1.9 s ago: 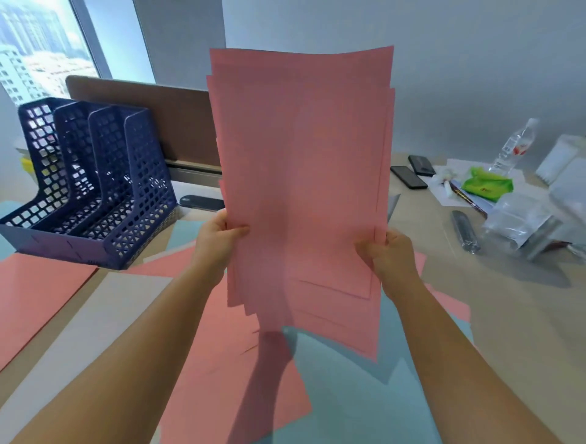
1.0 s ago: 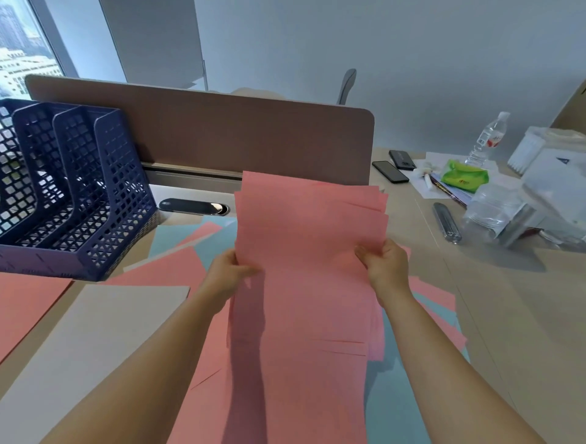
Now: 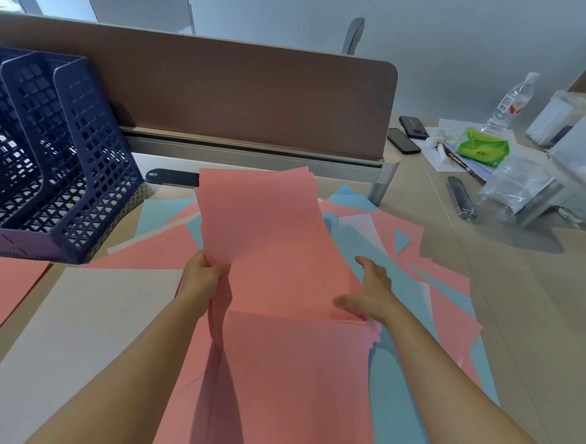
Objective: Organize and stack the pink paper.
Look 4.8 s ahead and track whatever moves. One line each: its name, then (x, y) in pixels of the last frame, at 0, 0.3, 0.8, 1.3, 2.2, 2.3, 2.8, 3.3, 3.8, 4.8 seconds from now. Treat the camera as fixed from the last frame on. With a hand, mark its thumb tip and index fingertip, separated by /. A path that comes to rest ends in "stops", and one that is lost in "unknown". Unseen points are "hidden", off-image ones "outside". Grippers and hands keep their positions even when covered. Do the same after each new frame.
stack of pink paper: (279, 284) (278, 286) (283, 292) (284, 258) (291, 134) (294, 144) (294, 228) (310, 143) (307, 179) (315, 184)
left hand: (226, 265)/(226, 252) (227, 264)/(227, 250) (231, 258)/(239, 251) (239, 236)/(244, 224) (235, 176)/(231, 155) (242, 178)/(230, 149) (251, 226)/(246, 213) (250, 198)/(251, 186) (263, 203)/(259, 183) (267, 209)/(269, 192)
right hand: (334, 299)/(353, 260) (314, 314)/(315, 309) (336, 272)/(331, 278) (334, 231)/(365, 205) (344, 198)/(343, 186) (341, 202)/(345, 187) (347, 219)/(348, 214) (334, 216)/(336, 203) (337, 217)/(341, 201) (335, 223)/(343, 209)

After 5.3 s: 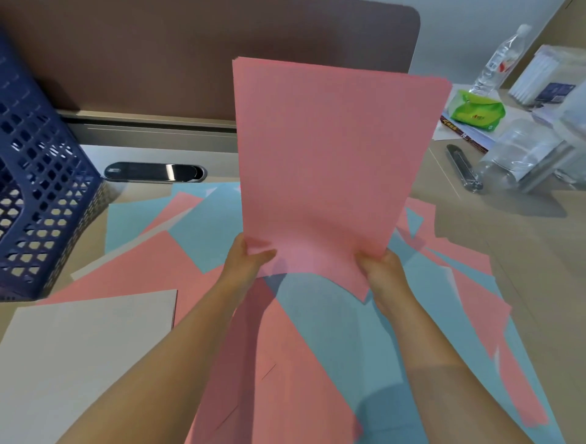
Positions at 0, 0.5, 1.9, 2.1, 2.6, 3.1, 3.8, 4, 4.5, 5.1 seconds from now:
stack of pink paper: (328, 179) (246, 229) (158, 398) (144, 394) (139, 357) (315, 355) (315, 351) (309, 342) (298, 257) (304, 242)
left hand: (274, 249)/(267, 238) (200, 280)/(195, 265) outside outside outside/(13, 422) (239, 383)/(241, 367) (259, 355)/(256, 353) (244, 367)/(244, 362) (221, 290)/(216, 261) (231, 276)/(223, 243)
right hand: (355, 252)/(350, 237) (320, 265)/(305, 257) (273, 345)/(269, 339) (257, 315)/(242, 317) (300, 247)/(305, 277) (393, 331)/(388, 338) (378, 335)/(366, 320) (377, 326)/(356, 308) (391, 259)/(377, 243) (385, 236)/(376, 222)

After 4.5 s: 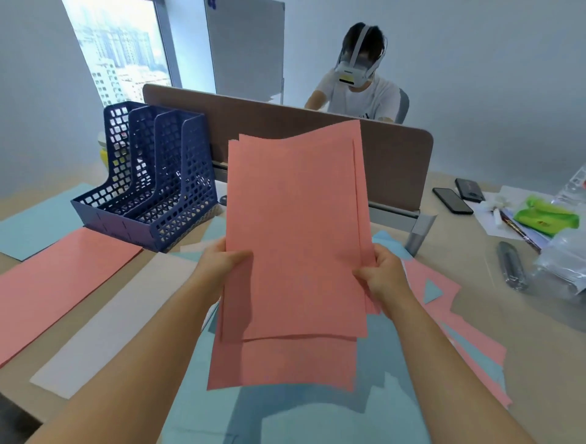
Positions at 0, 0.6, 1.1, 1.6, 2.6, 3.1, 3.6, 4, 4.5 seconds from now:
stack of pink paper: (295, 252) (301, 243) (290, 307) (298, 197) (298, 242) (294, 233) (122, 201) (16, 265) (15, 284)
left hand: (249, 255)/(252, 239) (256, 250)/(259, 232) (244, 307)/(215, 296) (252, 231)/(255, 220) (268, 277)/(259, 258) (254, 272)/(252, 262) (90, 243)/(92, 233) outside outside
right hand: (359, 277)/(347, 259) (356, 259)/(346, 243) (338, 312)/(328, 300) (350, 257)/(342, 241) (316, 287)/(325, 274) (326, 274)/(326, 264) (201, 225)/(186, 223) (106, 256)/(97, 256) (100, 282)/(89, 282)

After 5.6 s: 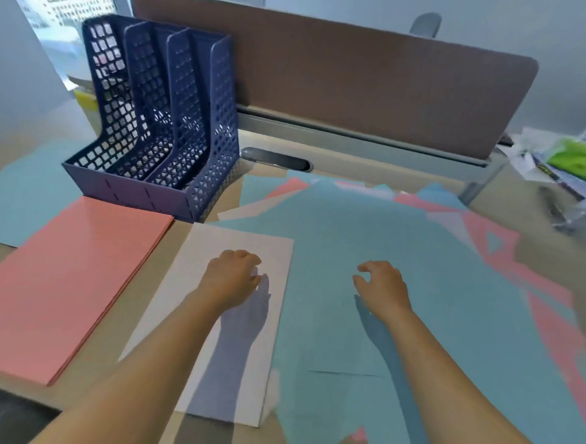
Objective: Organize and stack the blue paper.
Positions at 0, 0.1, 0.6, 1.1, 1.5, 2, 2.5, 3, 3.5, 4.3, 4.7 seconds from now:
stack of blue paper: (371, 302) (371, 302) (371, 302) (371, 302) (365, 310) (372, 314) (382, 323) (395, 320) (395, 316) (398, 316) (406, 324)
stack of white paper: (215, 316) (215, 316) (196, 312) (143, 318) (169, 305) stops
left hand: (262, 268)/(261, 256) (287, 276)/(284, 259) (288, 280)/(302, 254) (260, 277)/(270, 250) (316, 284)/(297, 259) (319, 292)/(293, 264) (312, 290)/(284, 260) (348, 300)/(320, 264) (333, 293)/(300, 276) (300, 290)/(296, 297) (317, 307)/(304, 299)
right hand: (355, 273)/(358, 266) (381, 283)/(387, 273) (383, 299)/(414, 289) (375, 296)/(409, 282) (375, 302)/(406, 282) (378, 306)/(422, 289) (400, 309)/(446, 298) (399, 311)/(446, 300) (401, 321)/(436, 309) (430, 325)/(464, 322) (448, 313)/(450, 319)

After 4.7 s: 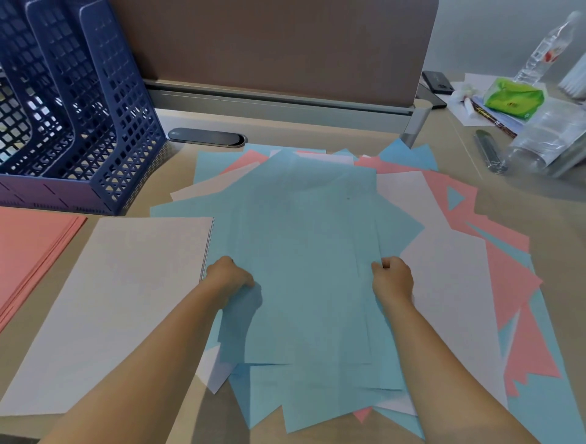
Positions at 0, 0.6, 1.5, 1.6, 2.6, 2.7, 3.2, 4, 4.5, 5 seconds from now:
stack of blue paper: (307, 279) (306, 275) (306, 255) (307, 254) (291, 268) (289, 272) (282, 268) (287, 260) (318, 265) (303, 276)
stack of white paper: (117, 307) (117, 307) (117, 307) (117, 307) (110, 322) (112, 322) (81, 330) (79, 322) stops
left hand: (249, 280)/(238, 275) (248, 257)/(243, 251) (260, 224)/(256, 220) (264, 227)/(257, 225) (202, 254)/(202, 245) (199, 256)/(195, 253) (176, 264)/(175, 252) (233, 242)/(223, 250) (223, 274)/(214, 275) (220, 248)/(193, 249)
right hand: (378, 265)/(377, 270) (374, 252)/(380, 253) (350, 235)/(357, 231) (349, 231)/(360, 221) (330, 233)/(328, 228) (326, 233)/(324, 227) (323, 230)/(323, 230) (323, 237)/(321, 232) (363, 235)/(359, 222) (350, 246)/(375, 228)

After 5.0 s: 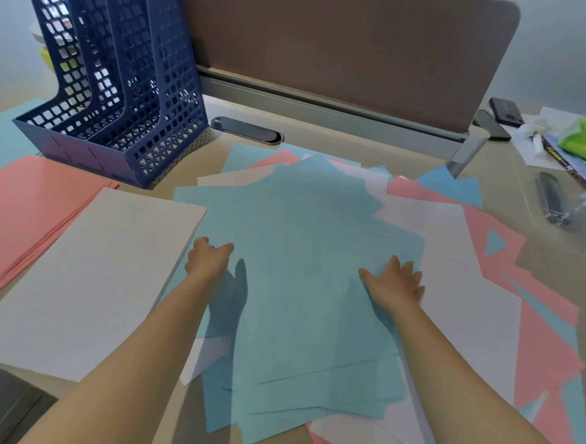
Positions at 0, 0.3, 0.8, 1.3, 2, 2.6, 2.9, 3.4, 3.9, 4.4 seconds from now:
stack of blue paper: (307, 288) (294, 287) (297, 291) (301, 285) (300, 264) (299, 252) (304, 255) (279, 266) (211, 283) (187, 281)
left hand: (228, 240)/(204, 236) (243, 249)/(216, 248) (250, 266)/(235, 272) (254, 254)/(260, 240) (237, 209)/(228, 194) (243, 189)/(236, 194) (259, 200)/(260, 221) (246, 242)/(246, 239) (139, 267)/(147, 265) (116, 272)/(119, 263)
right hand: (361, 269)/(394, 257) (335, 269)/(362, 247) (335, 273)/(348, 269) (344, 265)/(342, 248) (359, 248)/(352, 234) (359, 237)/(355, 224) (352, 239)/(353, 233) (329, 244)/(318, 232) (288, 240)/(293, 228) (265, 244)/(262, 248)

